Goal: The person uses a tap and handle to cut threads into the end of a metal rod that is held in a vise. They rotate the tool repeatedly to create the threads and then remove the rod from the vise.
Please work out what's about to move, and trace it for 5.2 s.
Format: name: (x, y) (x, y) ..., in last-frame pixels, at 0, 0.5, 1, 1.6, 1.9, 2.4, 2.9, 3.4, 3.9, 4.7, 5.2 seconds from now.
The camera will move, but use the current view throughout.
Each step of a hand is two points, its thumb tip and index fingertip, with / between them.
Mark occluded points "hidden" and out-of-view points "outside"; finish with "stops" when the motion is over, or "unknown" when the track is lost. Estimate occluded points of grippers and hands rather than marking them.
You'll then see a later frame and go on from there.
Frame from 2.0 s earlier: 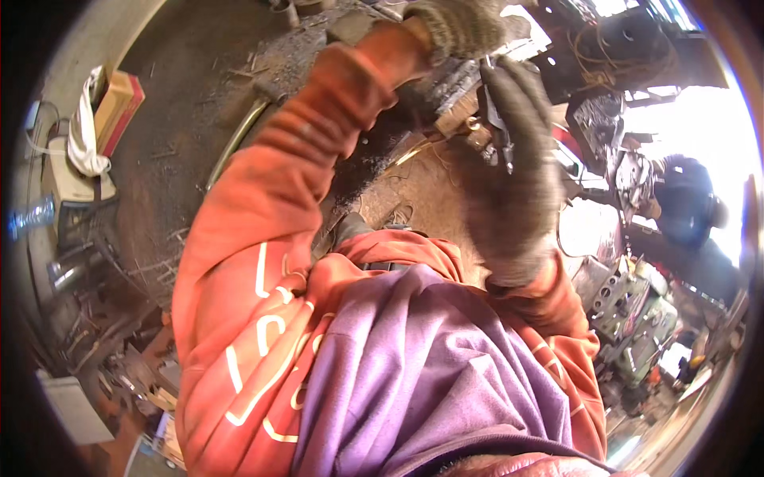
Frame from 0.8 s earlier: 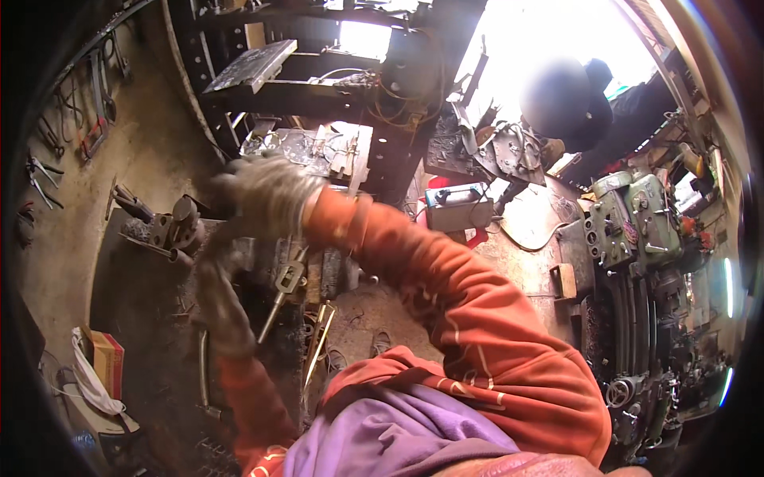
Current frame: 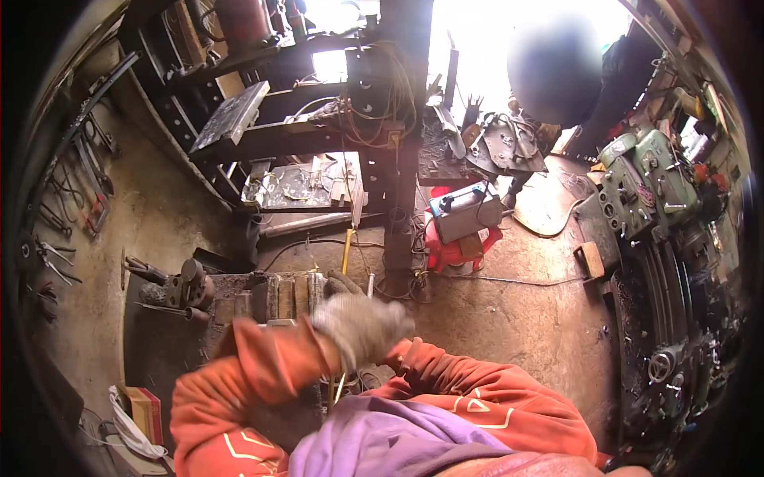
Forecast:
steel tap wrench with tap: (283, 324) (275, 331) (281, 324) (281, 322) (279, 325) (280, 315) (277, 334) (267, 327) (278, 323) (287, 319) (284, 324)
left hand: (402, 336)/(385, 329) (365, 352)/(349, 327) (318, 352)/(299, 333) (282, 251)/(282, 238) (379, 329)/(379, 316) (347, 359)/(323, 332) (268, 370)/(234, 347) (231, 277)/(241, 261) (343, 383)/(341, 367) (387, 370)/(379, 366) (299, 275)/(295, 272)
right hand: (319, 343)/(315, 295) (330, 329)/(326, 270) (285, 310)/(252, 285) (369, 360)/(360, 331) (344, 324)/(339, 289) (343, 319)/(344, 289) (338, 331)/(331, 289) (331, 327)/(326, 288) (334, 325)/(336, 285) (333, 326)/(330, 278) (332, 325)/(328, 280)

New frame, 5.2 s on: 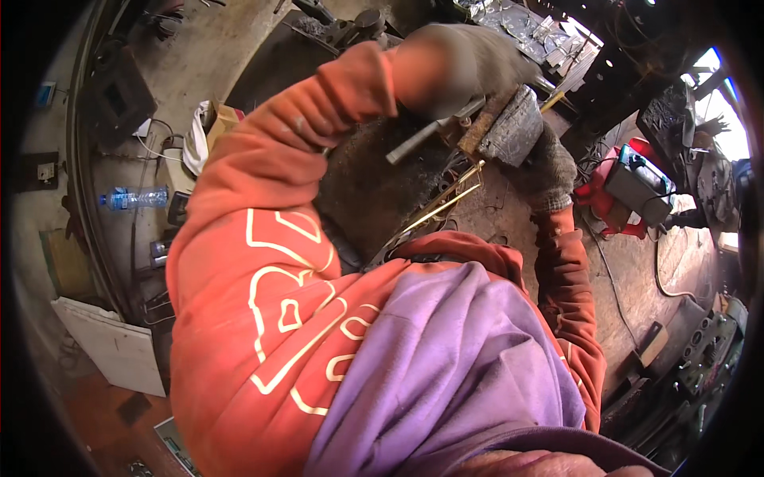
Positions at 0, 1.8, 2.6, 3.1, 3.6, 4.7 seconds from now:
steel tap wrench with tap: (457, 116) (469, 98) (467, 102) (479, 92) (465, 110) (499, 136)
left hand: (513, 84)/(508, 80) (477, 68)/(476, 62) (431, 140)/(408, 127) (493, 93)/(499, 68) (449, 218)/(440, 200) (479, 137)/(503, 126)
right hand: (496, 157)/(527, 116) (476, 157)/(537, 102) (476, 158)/(544, 97) (472, 156)/(540, 97) (477, 152)/(547, 101) (428, 152)/(443, 103)

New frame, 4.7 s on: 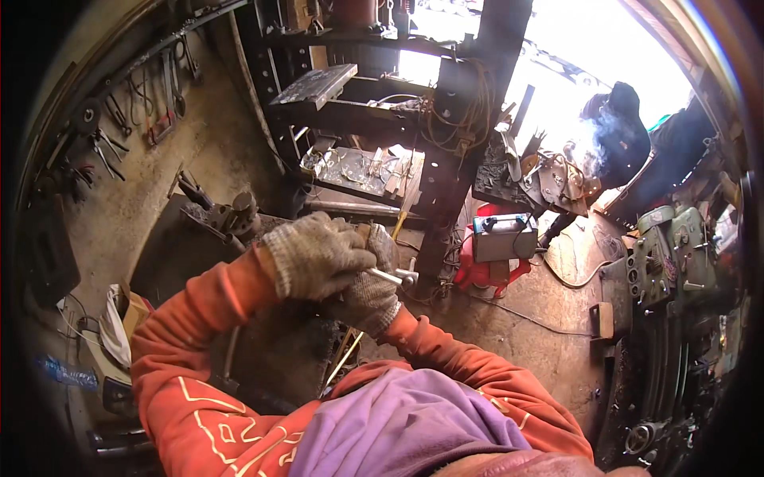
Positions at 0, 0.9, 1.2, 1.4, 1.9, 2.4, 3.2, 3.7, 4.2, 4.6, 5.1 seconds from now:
steel tap wrench with tap: (364, 268) (340, 260) (348, 261) (338, 256) (344, 252) (338, 258) (335, 257) (331, 263) (334, 251) (339, 273) (348, 251)
left hand: (351, 276)/(364, 260) (352, 231)/(347, 217) (327, 255)/(336, 231) (326, 258)/(332, 222) (331, 277)/(326, 263) (325, 249)/(322, 236) (317, 252)/(315, 237) (347, 253)/(347, 226) (345, 263)/(340, 240) (345, 238)/(345, 228) (350, 269)/(352, 236)
right hand: (320, 303)/(318, 262) (323, 295)/(324, 265) (324, 302)/(322, 272) (324, 296)/(328, 266) (324, 299)/(325, 274) (330, 291)/(329, 269) (329, 292)/(327, 265) (325, 297)/(326, 269) (327, 292)/(326, 268) stops

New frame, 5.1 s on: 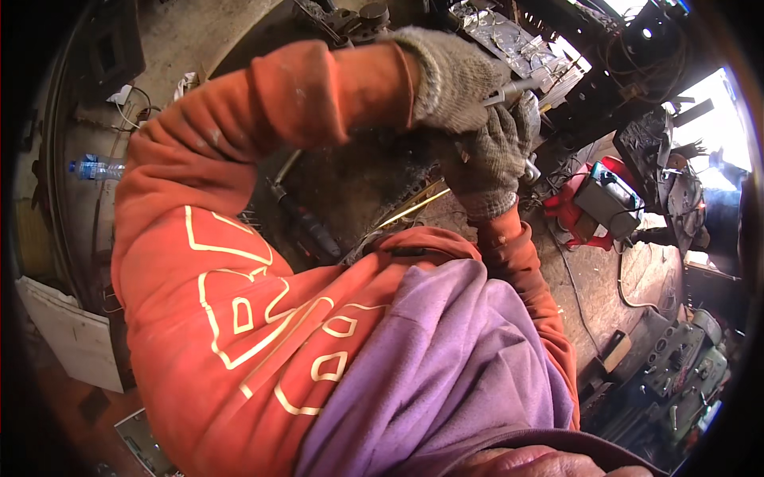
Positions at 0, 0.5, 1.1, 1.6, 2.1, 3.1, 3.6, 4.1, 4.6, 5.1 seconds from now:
steel tap wrench with tap: (492, 99) (469, 113) (503, 79) (488, 81) (319, 139) (319, 177) stops
brass rod frame: (414, 206) (414, 206) (414, 206) (414, 206) (414, 206) (472, 163) (469, 157) (454, 177) (431, 218) (387, 305)
steel vise handle: (532, 171) (532, 171) (532, 171) (532, 171) (524, 169) (496, 165) (436, 169) (541, 170) (519, 178) (519, 178)
left hand: (479, 122)/(496, 89) (486, 94)/(493, 79) (494, 98)/(492, 86) (483, 100)/(484, 74) (324, 161)/(316, 151) (481, 178)/(476, 162) (482, 157)/(479, 153) (481, 165)/(474, 159) (457, 199)/(447, 201) (394, 299)/(388, 288)
right hand: (441, 131)/(459, 107) (453, 132)/(461, 113) (451, 147)/(456, 126) (443, 140)/(451, 122) (512, 176)/(520, 158) (534, 204)/(537, 190) (482, 272)/(475, 244) (542, 177)/(547, 172) (525, 262)/(527, 256) (472, 287)/(474, 275)

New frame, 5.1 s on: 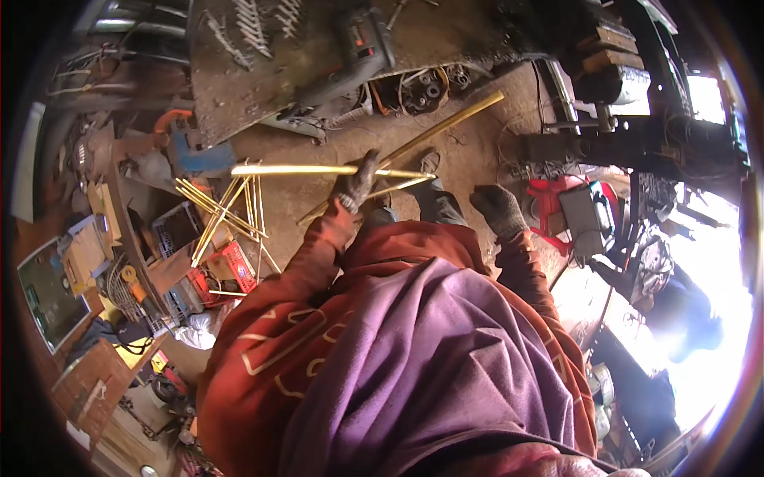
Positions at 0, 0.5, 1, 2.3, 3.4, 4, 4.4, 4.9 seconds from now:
brass rod frame: (372, 171) (323, 228) (305, 223) (345, 206) (501, 189) (530, 113) (545, 79) (570, 51)
steel vise handle: (581, 124) (581, 124) (581, 124) (581, 124) (567, 116) (592, 126) (571, 132) (643, 125)
left hand: (376, 171)/(376, 156) (333, 184)/(346, 207) (285, 204)/(296, 216) (341, 190)/(355, 193) (513, 198)/(506, 185) (502, 112)/(492, 122) (504, 92)/(494, 98) (535, 72)/(521, 79)
right hand: (474, 197)/(476, 188) (383, 197)/(376, 166) (436, 187)/(433, 176) (381, 242)/(382, 211) (555, 121)/(551, 130) (583, 142)/(566, 132) (582, 134)/(557, 121) (686, 177)/(643, 119)

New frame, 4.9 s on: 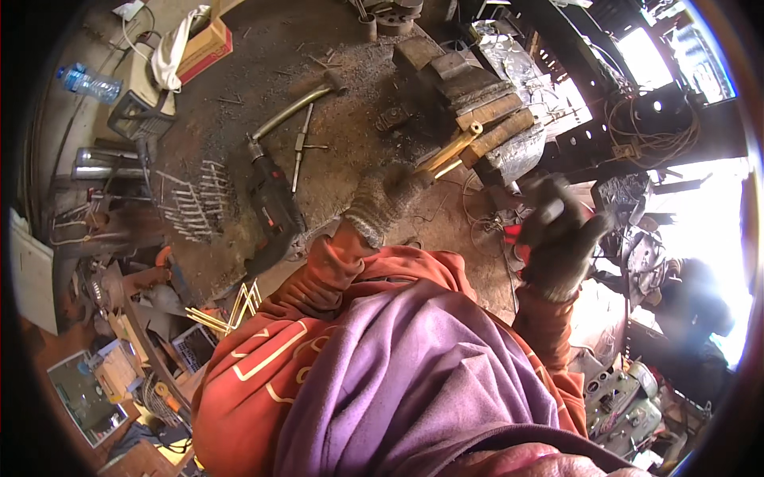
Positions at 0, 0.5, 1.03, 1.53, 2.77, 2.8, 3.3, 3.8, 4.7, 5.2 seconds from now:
brass rod frame: (439, 159) (444, 165) (449, 158) (452, 158) (453, 161) (455, 161) (424, 175) stops
steel vise handle: (535, 203) (521, 210) (515, 205) (470, 223) (476, 221) (478, 219) (537, 182) (519, 190) stops
dark gray electric drill: (276, 203) (276, 203) (276, 203) (276, 203) (276, 203) (276, 203) (276, 203) (269, 204) (340, 207) (637, 131)
left hand: (428, 179)/(421, 188) (431, 183)/(421, 194) (442, 174)/(429, 176) (441, 175)/(433, 175) (435, 184)/(432, 172) (437, 184)/(432, 173) (405, 159)/(396, 146) (267, 167)/(244, 178) (261, 148)/(285, 142) (562, 198)/(565, 89)
right hand: (610, 224)/(547, 180) (561, 214)/(527, 197) (509, 209)/(504, 198) (455, 253)/(452, 233) (528, 195)/(521, 193) (531, 195)/(524, 192) (555, 137)/(565, 117) (512, 163)/(505, 149) (378, 261)/(396, 195) (649, 181)/(683, 99)

